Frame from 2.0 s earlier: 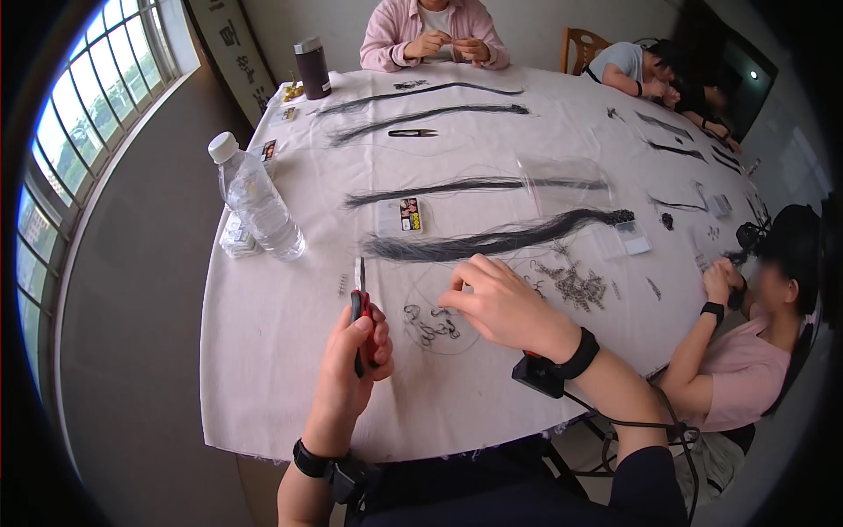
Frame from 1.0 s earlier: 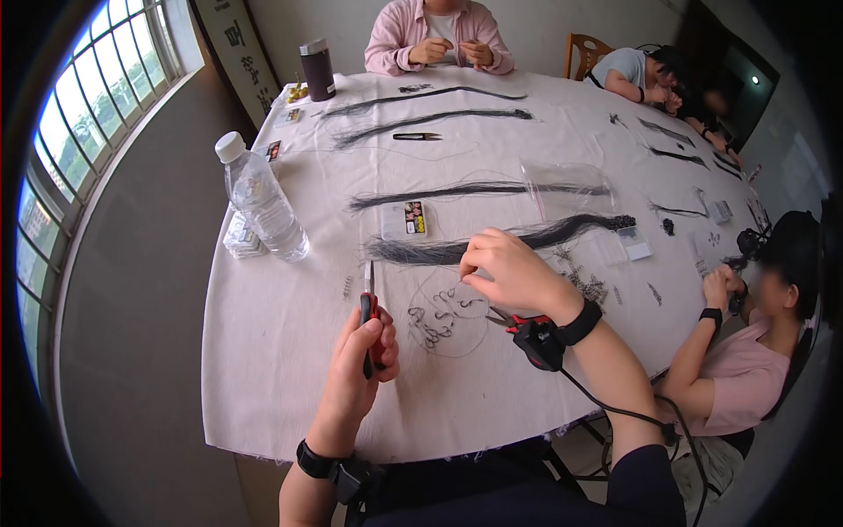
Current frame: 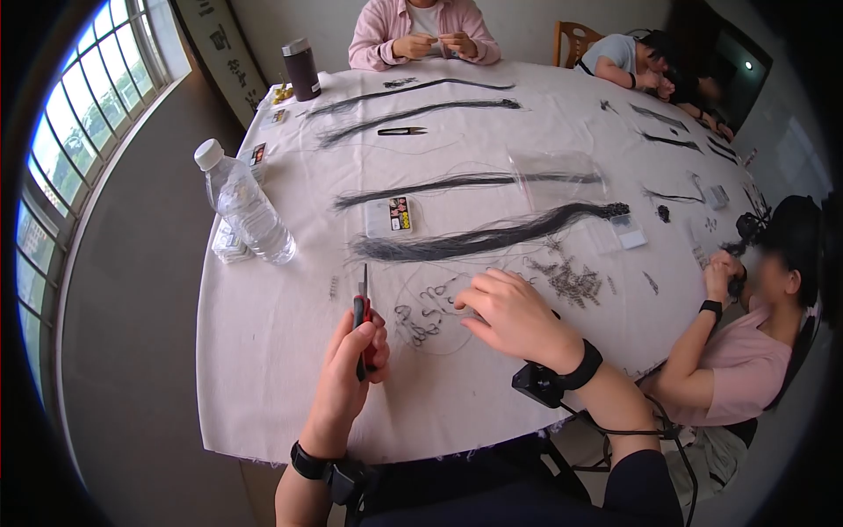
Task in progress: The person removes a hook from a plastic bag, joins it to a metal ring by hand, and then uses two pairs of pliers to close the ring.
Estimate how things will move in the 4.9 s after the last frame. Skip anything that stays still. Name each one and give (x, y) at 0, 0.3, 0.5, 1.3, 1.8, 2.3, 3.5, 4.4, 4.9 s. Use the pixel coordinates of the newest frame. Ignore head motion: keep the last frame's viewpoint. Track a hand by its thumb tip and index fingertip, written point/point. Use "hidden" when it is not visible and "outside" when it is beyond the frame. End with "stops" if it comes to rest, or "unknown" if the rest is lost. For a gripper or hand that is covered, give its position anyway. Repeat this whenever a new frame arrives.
red and black pliers with mostly black grips: (362, 318) (373, 322) (411, 340) (423, 339) (424, 338) (419, 336) stops
red-handled pliers with black trim: (527, 334) (527, 334) (527, 334) (527, 334) (527, 334) (527, 334) (461, 348) (452, 331) (453, 331)
small metal ring and hook piece: hidden (447, 308) (444, 301) (442, 297) (443, 297) (435, 291) (418, 282) (425, 287) (426, 287)
left hand: (367, 324)/(378, 321) (378, 328)/(388, 329) (407, 341)/(420, 351) (407, 333)/(437, 355) (409, 333)/(436, 356) (420, 343)/(430, 357) (423, 351)/(425, 348) stops
right hand: (465, 319)/(462, 307) (454, 309)/(457, 305) (456, 304)/(457, 299) (455, 298)/(454, 294) (455, 301)/(455, 295) (464, 295)/(463, 288) (475, 342)/(450, 357) (468, 324)/(447, 344) (468, 323)/(447, 344)

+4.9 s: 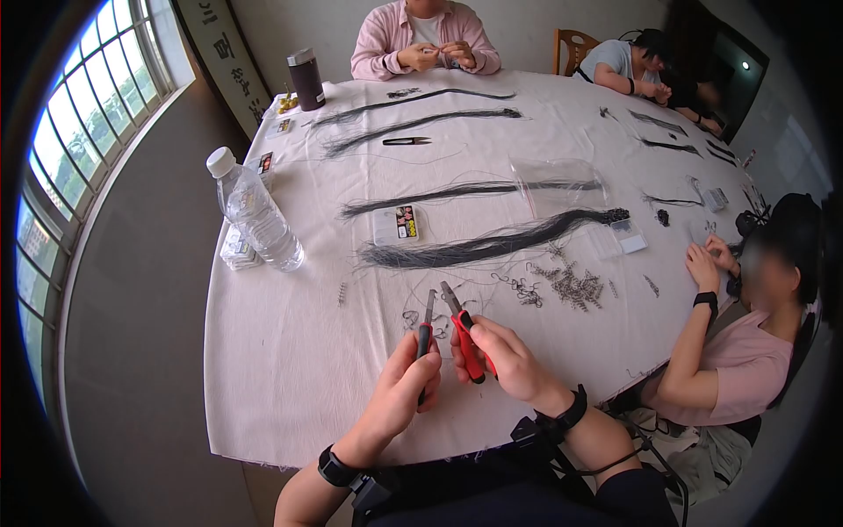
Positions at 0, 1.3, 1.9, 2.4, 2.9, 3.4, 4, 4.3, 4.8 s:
red-handled pliers with black trim: (465, 328) (462, 329) (458, 332) (453, 336) stops
right hand: (475, 326)/(455, 347) (474, 326)/(452, 348) (468, 334)/(448, 350) (461, 339)/(442, 348) (459, 338)/(442, 347) (460, 339)/(443, 351) (448, 338)/(438, 349) stops

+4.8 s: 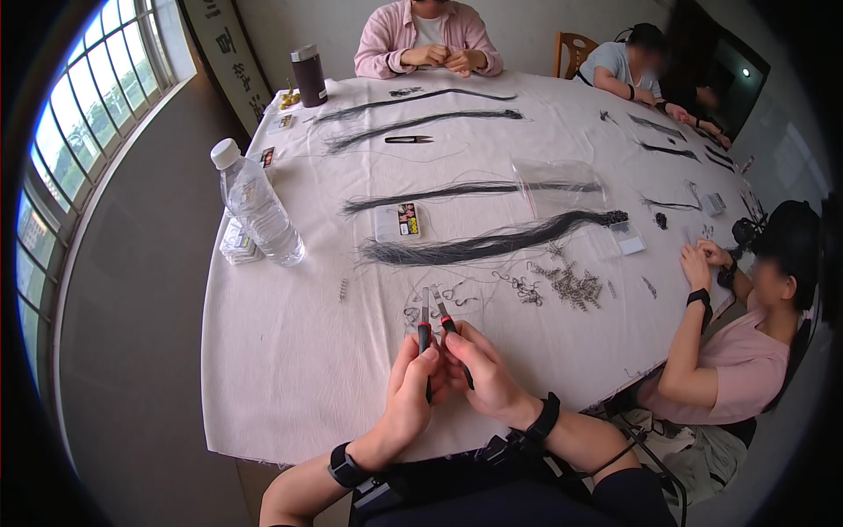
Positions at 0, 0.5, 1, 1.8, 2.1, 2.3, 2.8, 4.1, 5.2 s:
red and black pliers with mostly black grips: (425, 336) (426, 337) (428, 338) (373, 324) (375, 324) (378, 326) (387, 329) (382, 330) (422, 341)
red-handled pliers with black trim: (450, 329) (453, 327) (457, 326) (494, 326) (478, 318) (469, 311) (490, 308) (453, 317) (483, 299)
left hand: (427, 348)/(439, 345) (425, 347)/(439, 344) (427, 345)/(435, 348) (358, 324)/(389, 330) (364, 326)/(389, 332) (370, 327)/(392, 334) (383, 336)/(404, 339) (384, 338)/(400, 337) (438, 360)/(422, 358)
right hand: (451, 337)/(439, 343) (456, 333)/(445, 343) (459, 328)/(452, 343) (504, 338)/(500, 312) (498, 316)/(490, 308) (487, 312)/(487, 309) (512, 312)/(503, 301) (474, 326)/(460, 310) (500, 308)/(490, 285)

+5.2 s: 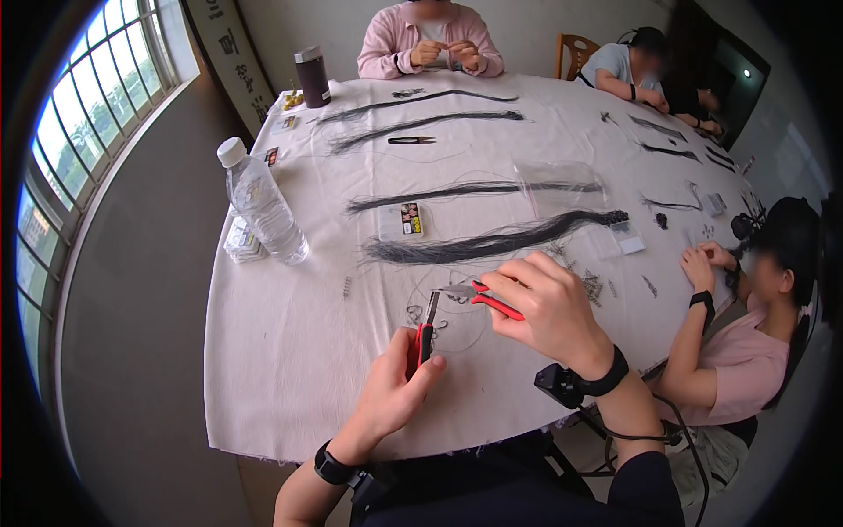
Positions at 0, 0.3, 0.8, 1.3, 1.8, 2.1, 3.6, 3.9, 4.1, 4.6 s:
red and black pliers with mostly black grips: (424, 337) (421, 336) (416, 331) (417, 330) (420, 331) (414, 329) (362, 325) (354, 324) stops
red-handled pliers with black trim: (485, 295) (483, 299) (483, 316) (458, 338) (457, 331) (446, 329) (490, 316) (483, 327) (473, 324) (458, 331)
small metal ring and hook piece: (439, 291) (435, 293) (425, 285) (426, 285) (430, 286) (421, 282) hidden hidden hidden hidden
left hand: (440, 356)/(424, 354) (436, 355)/(423, 356) (426, 347)/(425, 355) (423, 344)/(429, 346) (426, 346)/(430, 347) (425, 347)/(430, 345) (360, 329)/(377, 329) (348, 327)/(370, 328) stops
right hand: (502, 304)/(492, 281) (500, 308)/(490, 285) (486, 338)/(481, 314) (471, 330)/(433, 351) (467, 324)/(442, 340) (451, 328)/(439, 339) (502, 296)/(464, 316) (504, 312)/(455, 333) (474, 358)/(475, 315) (470, 342)/(460, 316)

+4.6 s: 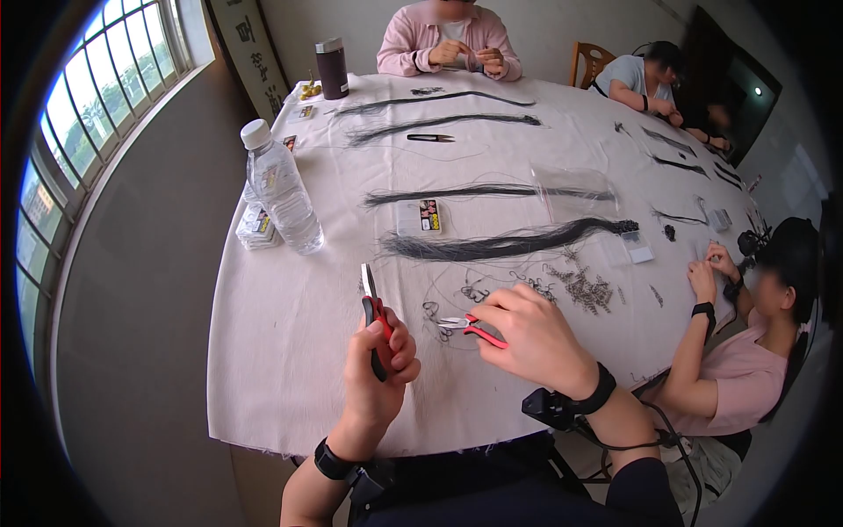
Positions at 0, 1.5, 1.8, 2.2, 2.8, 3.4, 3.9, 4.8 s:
red and black pliers with mostly black grips: (375, 316) (403, 321) (436, 334) (393, 317) stops
red-handled pliers with black trim: (477, 328) (485, 317) (512, 308) (506, 308) (463, 319) (489, 306) (464, 328) (468, 316)
left hand: (372, 321)/(392, 322) (411, 330)/(413, 332) (443, 353)/(445, 349) (403, 328)/(412, 324) stops
right hand: (488, 339)/(479, 314) (496, 331)/(490, 308) (521, 321)/(516, 296) (515, 322)/(511, 299) (472, 331)/(468, 310) (494, 322)/(494, 299) (472, 340)/(467, 317) (481, 327)/(472, 306)

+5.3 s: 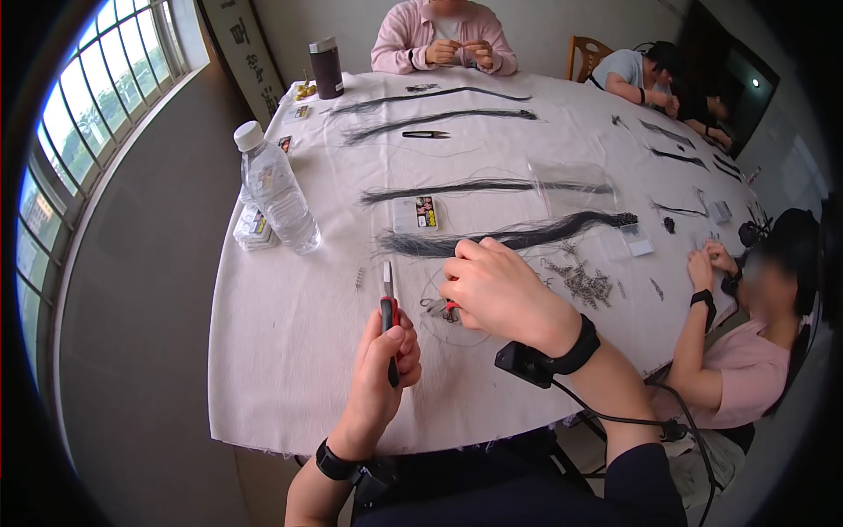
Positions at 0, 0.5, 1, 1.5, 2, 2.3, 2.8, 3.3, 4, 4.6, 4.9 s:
red and black pliers with mostly black grips: (390, 316) (412, 322) (443, 334) (442, 334) (435, 332) (431, 326) (428, 324) (424, 325) (423, 325) (397, 319) (334, 319)
red-handled pliers with black trim: (453, 306) (484, 292) (511, 289) (509, 291) (513, 299) (488, 330) (463, 324) (454, 321) (458, 317) (462, 313) (485, 302)
small metal ring and hook piece: hidden (441, 297) (462, 286) (460, 287) (454, 285) (447, 280) (440, 276) (432, 274) (432, 274) (395, 266) hidden
left hand: (396, 328)/(408, 324) (417, 333)/(417, 335) (460, 360)/(438, 348) (458, 357)/(435, 345) (445, 350)/(436, 352) (436, 344)/(441, 344) (436, 343)/(439, 342) (431, 337)/(436, 338) (425, 336)/(432, 336) (406, 329)/(410, 328) (357, 337)/(346, 323)
right hand: (466, 304)/(464, 298) (496, 303)/(485, 286) (527, 302)/(514, 275) (525, 305)/(512, 277) (525, 314)/(516, 282) (507, 319)/(468, 342) (475, 319)/(449, 334) (462, 322)/(448, 337) unknown

